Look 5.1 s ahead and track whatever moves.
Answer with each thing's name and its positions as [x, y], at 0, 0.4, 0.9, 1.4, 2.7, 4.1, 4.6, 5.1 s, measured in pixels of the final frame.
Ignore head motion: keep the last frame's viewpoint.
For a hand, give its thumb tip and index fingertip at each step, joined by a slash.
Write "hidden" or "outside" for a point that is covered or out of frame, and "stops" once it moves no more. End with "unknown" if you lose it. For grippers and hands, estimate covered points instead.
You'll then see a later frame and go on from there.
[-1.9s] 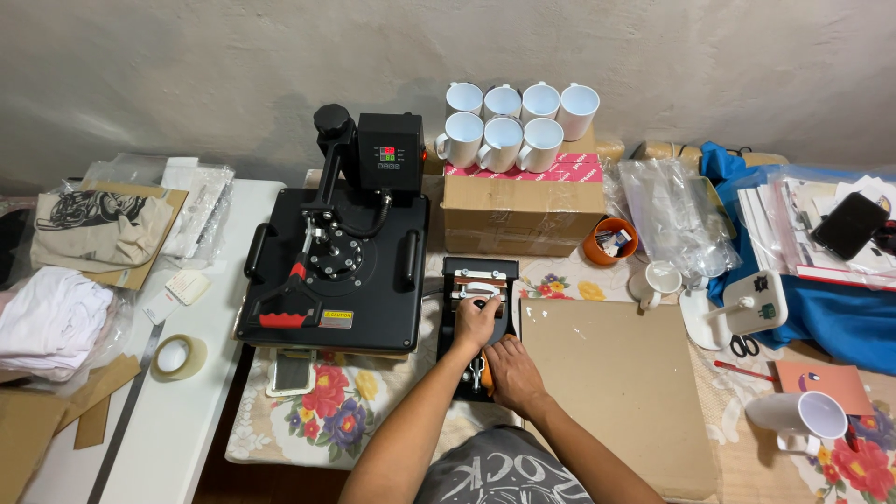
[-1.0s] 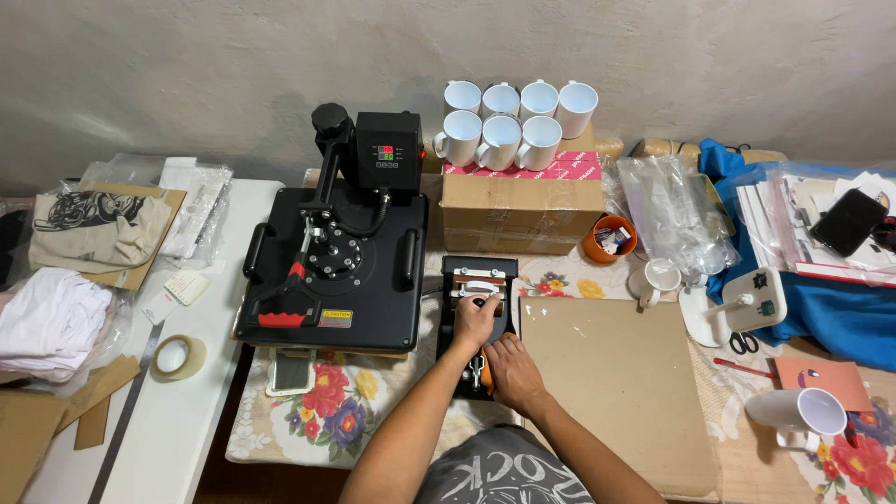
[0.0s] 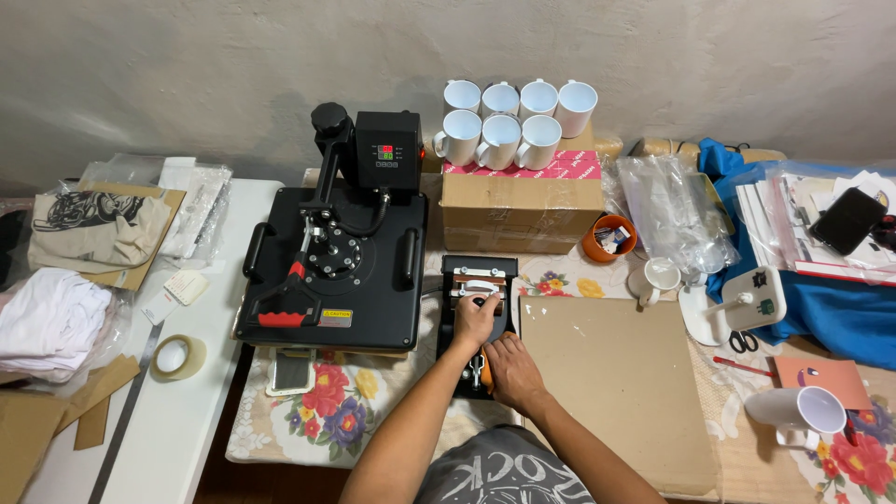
right hand: [494, 388]/[485, 346] [494, 387]/[485, 346] [493, 386]/[484, 345] [493, 387]/[485, 346] [493, 379]/[488, 355] stops

